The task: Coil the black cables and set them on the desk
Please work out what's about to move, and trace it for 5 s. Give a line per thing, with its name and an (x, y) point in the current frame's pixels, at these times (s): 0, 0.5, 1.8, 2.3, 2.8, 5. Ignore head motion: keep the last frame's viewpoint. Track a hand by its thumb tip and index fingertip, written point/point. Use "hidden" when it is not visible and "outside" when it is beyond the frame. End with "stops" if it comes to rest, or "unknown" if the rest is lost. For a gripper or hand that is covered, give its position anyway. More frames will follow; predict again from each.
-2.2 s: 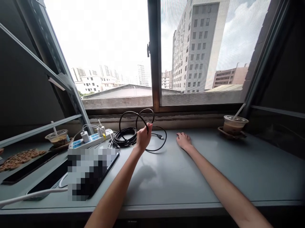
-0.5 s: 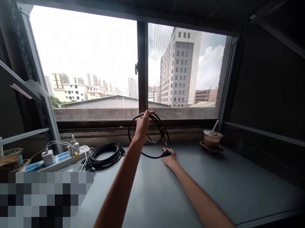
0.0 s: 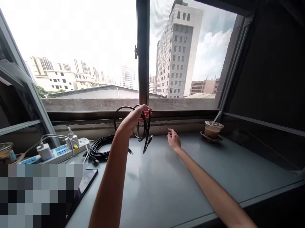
black HDMI cable: (137, 127) (121, 123) (146, 125) (146, 127) (149, 130) (139, 126)
left hand: (148, 107)/(151, 110) (134, 98)/(139, 101) (127, 101)/(135, 104) (142, 106)/(144, 110) (116, 110)/(120, 114) (145, 101)/(143, 109)
right hand: (168, 133)/(167, 131) (125, 113)/(125, 115) (195, 91)/(190, 88) (178, 89)/(174, 95) (210, 87)/(205, 91) (163, 95)/(164, 111)

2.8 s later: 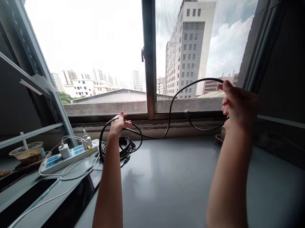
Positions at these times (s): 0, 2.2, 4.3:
black HDMI cable: (155, 133) (143, 129) (153, 113)
left hand: (123, 112)/(128, 116) (150, 102)/(148, 111) unknown
right hand: (224, 83)/(218, 89) (168, 95)/(169, 113) (162, 99)/(161, 104)

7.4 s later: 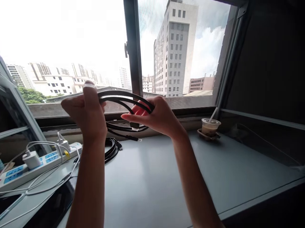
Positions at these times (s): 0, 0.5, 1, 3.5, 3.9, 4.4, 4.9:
black HDMI cable: (125, 114) (127, 126) (130, 124) (143, 147) (142, 150) stops
left hand: (91, 85)/(97, 108) (120, 98)/(116, 116) (124, 100)/(125, 110) (139, 145)/(136, 144) (137, 151)/(134, 152) (136, 146)/(132, 149) (136, 152)/(132, 156)
right hand: (122, 119)/(134, 118) (133, 121)/(135, 112) (146, 112)/(131, 99) (150, 142)/(152, 142) (151, 145)/(153, 146) (151, 146)/(153, 147) (149, 142)/(151, 142)

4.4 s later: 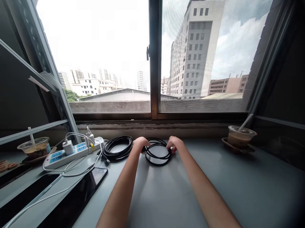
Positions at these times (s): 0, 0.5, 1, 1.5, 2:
black HDMI cable: (158, 152) (159, 153) (158, 145) (157, 135) (157, 130)
left hand: (152, 146)/(147, 149) (151, 152)/(147, 156) (154, 136)/(151, 139) (156, 118)/(156, 126) (155, 118)/(154, 121)
right hand: (166, 148)/(169, 149) (164, 144)/(167, 144) (164, 144)/(164, 140) (165, 127)/(160, 125) (165, 117)/(162, 113)

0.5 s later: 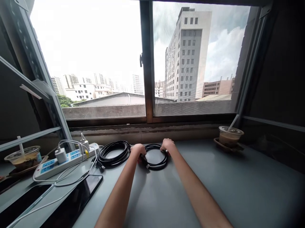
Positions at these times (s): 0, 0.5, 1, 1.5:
black HDMI cable: (155, 156) (154, 149) (152, 139) (152, 133)
left hand: (147, 156)/(143, 160) (150, 140)/(147, 143) (150, 122)/(150, 130) (149, 122)/(148, 125)
right hand: (160, 147)/(162, 147) (160, 147)/(160, 143) (160, 130)/(155, 129) (159, 121)/(156, 117)

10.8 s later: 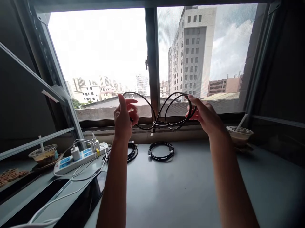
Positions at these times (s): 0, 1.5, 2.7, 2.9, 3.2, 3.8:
black cable with silver plugs: (159, 114) (169, 114) (170, 118) (172, 110) (174, 125) (162, 126)
left hand: (122, 92)/(136, 104) (116, 102)/(122, 110) (132, 106)/(130, 116) (124, 108)/(124, 117) (117, 104)/(119, 117) (134, 95)/(136, 119)
right hand: (188, 97)/(184, 100) (245, 86)/(220, 70) (228, 90)/(228, 95) (267, 77)/(264, 66) (221, 84)/(213, 86) (169, 103)/(165, 112)

